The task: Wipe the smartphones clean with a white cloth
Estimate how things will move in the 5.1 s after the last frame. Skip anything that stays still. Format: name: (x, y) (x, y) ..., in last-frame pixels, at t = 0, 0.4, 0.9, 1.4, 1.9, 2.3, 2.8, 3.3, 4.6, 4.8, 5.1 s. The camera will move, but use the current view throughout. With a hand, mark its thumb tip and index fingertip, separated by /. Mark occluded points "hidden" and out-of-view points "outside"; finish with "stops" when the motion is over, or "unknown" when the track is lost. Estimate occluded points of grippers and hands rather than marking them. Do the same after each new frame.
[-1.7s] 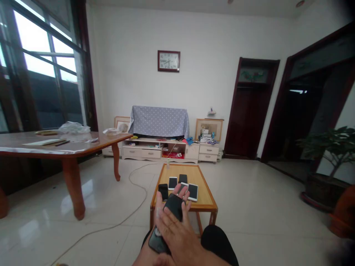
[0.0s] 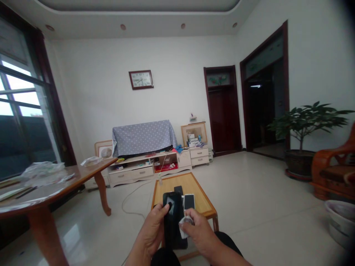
black smartphone: (174, 219) (167, 209) (171, 202) (174, 203) (176, 205) (176, 207) (171, 215) (172, 214) (176, 209) stops
white cloth: (185, 225) (193, 205) (186, 194) (188, 200) (188, 200) (187, 202) (179, 211) (180, 209) (180, 209) (188, 197) (184, 201)
left hand: (171, 205)/(175, 203) (168, 202)/(168, 194) (175, 204)/(175, 200) unknown
right hand: (180, 225)/(182, 222) (190, 201)/(187, 201) (188, 188)/(184, 192) (186, 196)/(185, 196) (189, 197)/(186, 197) (187, 198)/(185, 198) (182, 206)/(179, 206) (182, 204)/(179, 204) (184, 204)/(180, 204) (189, 197)/(186, 198) (187, 202)/(183, 201)

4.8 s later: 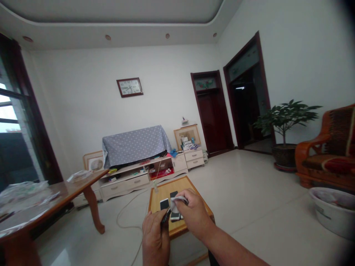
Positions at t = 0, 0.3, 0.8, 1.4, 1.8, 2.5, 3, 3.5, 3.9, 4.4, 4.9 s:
black smartphone: (166, 216) (165, 217) (164, 214) (166, 232) (158, 235) (157, 240) (157, 242) (157, 242) (154, 241) (148, 236) (148, 235)
white cloth: (176, 204) (172, 208) (181, 198) (168, 200) (162, 211) (159, 208) (159, 208) (158, 208) (156, 223) (156, 246) (157, 251)
left hand: (165, 222)/(168, 212) (165, 224)/(168, 213) (166, 218)/(164, 210) (161, 213)/(163, 207) (156, 215)/(159, 205) (154, 217)/(157, 211) (155, 219)/(157, 213) (155, 218)/(157, 212) (153, 217)/(157, 215) (150, 216)/(154, 219) (149, 214)/(152, 217)
right hand: (177, 204)/(174, 205) (175, 208)/(171, 209) (178, 198)/(179, 200) (164, 199)/(166, 198) (158, 211)/(162, 208) (154, 210)/(160, 207) (154, 210)/(161, 207) (153, 210)/(159, 207) (152, 223)/(158, 219) (151, 244)/(156, 237) (152, 248)/(156, 240)

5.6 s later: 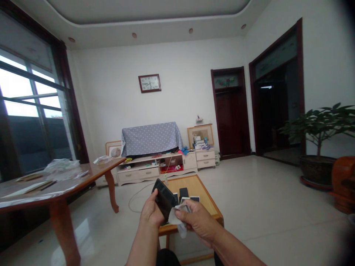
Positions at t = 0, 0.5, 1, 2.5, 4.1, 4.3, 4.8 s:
black smartphone: (166, 199) (168, 198) (170, 199) hidden (184, 203) (184, 206) (180, 199)
white cloth: (178, 219) (174, 217) (174, 226) (178, 215) (193, 200) (194, 199) (201, 203)
right hand: (177, 213)/(179, 213) (174, 211)/(174, 211) (173, 216)/(176, 218) (176, 207)/(181, 212) (194, 201)/(192, 201) (196, 195)/(192, 193) (199, 189)/(199, 189)

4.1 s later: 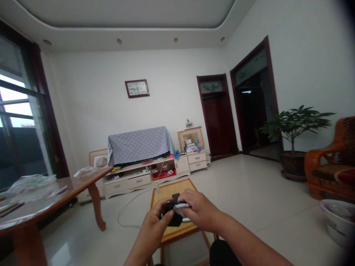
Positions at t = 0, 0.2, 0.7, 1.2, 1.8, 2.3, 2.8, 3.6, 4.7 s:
white cloth: (181, 209) (182, 208) (188, 211) (181, 207) (180, 213) (182, 215) (174, 228) (187, 201) (183, 210)
left hand: (168, 208)/(170, 199) (175, 215)/(175, 205) (171, 215)/(172, 205) (172, 217)/(173, 206) (172, 223)/(174, 208) (171, 224)/(175, 209) (173, 226)/(172, 210) (172, 223)/(171, 211) (173, 229)/(174, 216)
right hand: (182, 210)/(179, 210) (183, 203)/(179, 202) (187, 196)/(187, 197) (185, 200)/(185, 198) (184, 204)/(182, 205) (183, 205)/(182, 206) (178, 215)/(176, 216) (191, 197)/(190, 190) (183, 205)/(181, 209)

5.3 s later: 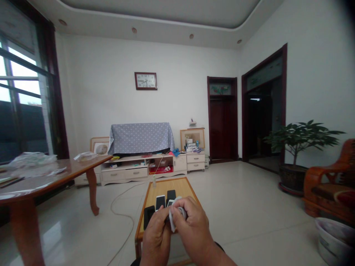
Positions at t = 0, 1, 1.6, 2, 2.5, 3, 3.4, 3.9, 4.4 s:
black smartphone: (168, 216) hidden (169, 212) (170, 208) (173, 225) (169, 224) (169, 226) (171, 226) (168, 223)
white cloth: (175, 215) (175, 211) (182, 205) (186, 200) (182, 201) (177, 205) (177, 212) (180, 206) (176, 209)
left hand: (169, 221)/(173, 210) (170, 221)/(172, 208) (169, 220)/(171, 207) (172, 213)/(170, 203) (168, 202)/(172, 194) (169, 204)/(171, 199) (171, 203)/(171, 200) (173, 204)/(172, 201) (170, 199)/(170, 196)
right hand: (177, 210)/(174, 212) (179, 206)/(176, 209) (182, 201)/(180, 203) (189, 193)/(188, 197) (184, 190)/(184, 193) (180, 199)/(181, 201) (182, 205)/(181, 207) (183, 200)/(183, 202) (179, 202)/(180, 204)

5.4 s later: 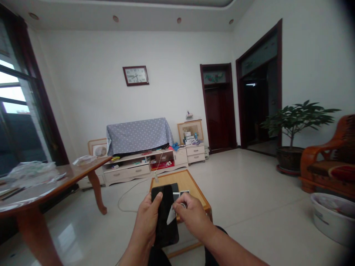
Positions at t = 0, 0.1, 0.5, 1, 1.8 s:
black smartphone: (165, 216) (168, 216) (162, 214) (164, 214) (159, 197)
white cloth: (172, 214) (174, 200) (171, 226) (172, 223) (177, 209)
left hand: (164, 193)/(165, 193) (167, 194)/(169, 192) (162, 192)/(163, 191) (164, 193)/(165, 194) (154, 182)/(153, 182)
right hand: (176, 205)/(177, 208) (177, 192)/(178, 195) (175, 215)/(177, 217) (177, 213)/(178, 215) (178, 200)/(180, 204)

